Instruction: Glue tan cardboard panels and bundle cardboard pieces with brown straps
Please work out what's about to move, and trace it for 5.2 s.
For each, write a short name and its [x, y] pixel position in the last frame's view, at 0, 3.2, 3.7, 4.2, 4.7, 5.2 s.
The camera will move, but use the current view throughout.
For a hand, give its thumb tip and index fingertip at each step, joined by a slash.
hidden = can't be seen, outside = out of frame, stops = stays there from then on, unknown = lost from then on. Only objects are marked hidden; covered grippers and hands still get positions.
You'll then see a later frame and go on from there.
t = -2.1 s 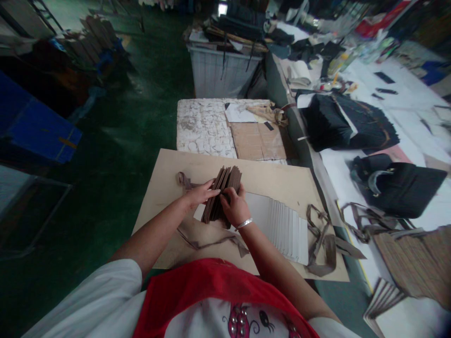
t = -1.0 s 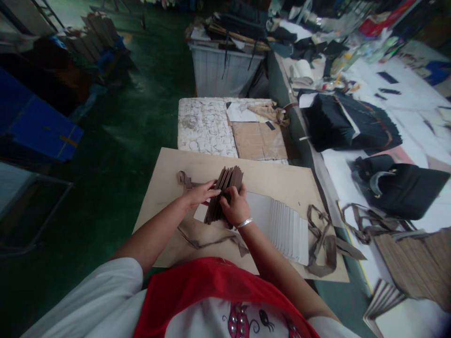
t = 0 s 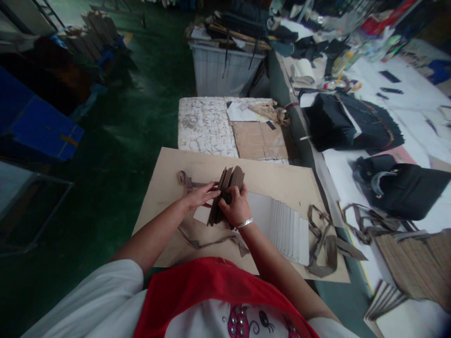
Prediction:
thick stack of tan cardboard panels: [280, 227] [259, 217] [222, 196] [242, 223] [257, 234] [256, 233]
left hand: [219, 192]/[222, 184] [229, 192]/[217, 189] unknown
right hand: [222, 200]/[228, 192] [292, 222]/[283, 226] [239, 194]/[233, 191] [265, 231]/[253, 223] [267, 236]/[263, 222] [265, 234]/[262, 221]

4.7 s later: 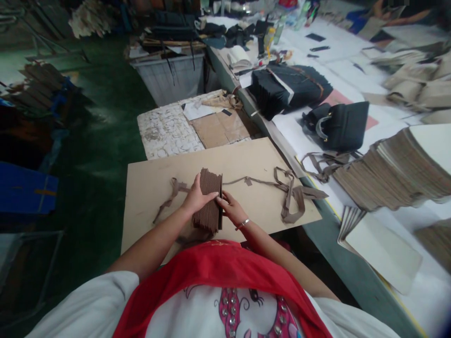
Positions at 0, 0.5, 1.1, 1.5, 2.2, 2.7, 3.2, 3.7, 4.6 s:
left hand: [217, 194]/[199, 173] [215, 193]/[198, 172] [216, 193]/[207, 175] [214, 193]/[206, 175] [213, 192]/[206, 175] [211, 191]/[205, 174] [210, 191]/[205, 174] [208, 191]/[204, 175] [206, 190]/[205, 175]

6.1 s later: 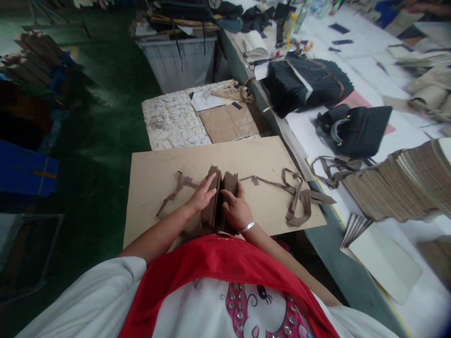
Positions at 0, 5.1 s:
thin stack of tan cardboard panels: [382, 256] [245, 205]
left hand: [214, 189]/[215, 174] [230, 202]/[223, 178]
right hand: [225, 203]/[222, 190] [255, 221]/[263, 207]

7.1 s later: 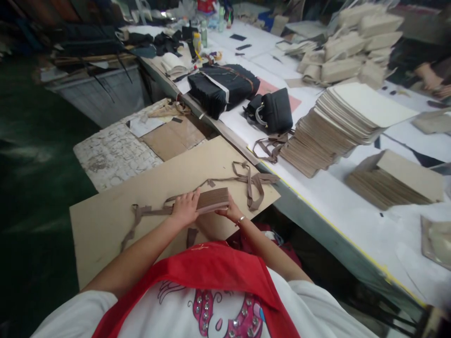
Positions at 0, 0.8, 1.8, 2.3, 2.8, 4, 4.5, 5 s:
left hand: [199, 210]/[198, 189] [203, 207]/[216, 198] stops
right hand: [216, 209]/[223, 191] [227, 213]/[230, 202] [223, 209]/[229, 197] [224, 210]/[229, 199] [223, 208]/[229, 194] [223, 206]/[228, 195] [225, 205]/[230, 198] [226, 201]/[229, 197]

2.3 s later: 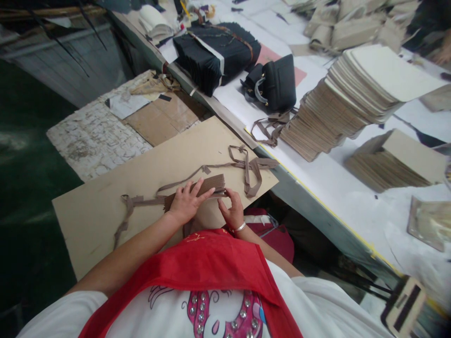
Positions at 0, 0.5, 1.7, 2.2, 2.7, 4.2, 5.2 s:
right hand: [221, 201]/[226, 189] [220, 199]/[226, 184] [220, 197]/[225, 185] [222, 196]/[227, 188] [223, 191]/[226, 187] [224, 191]/[226, 185] [226, 189]/[227, 187]

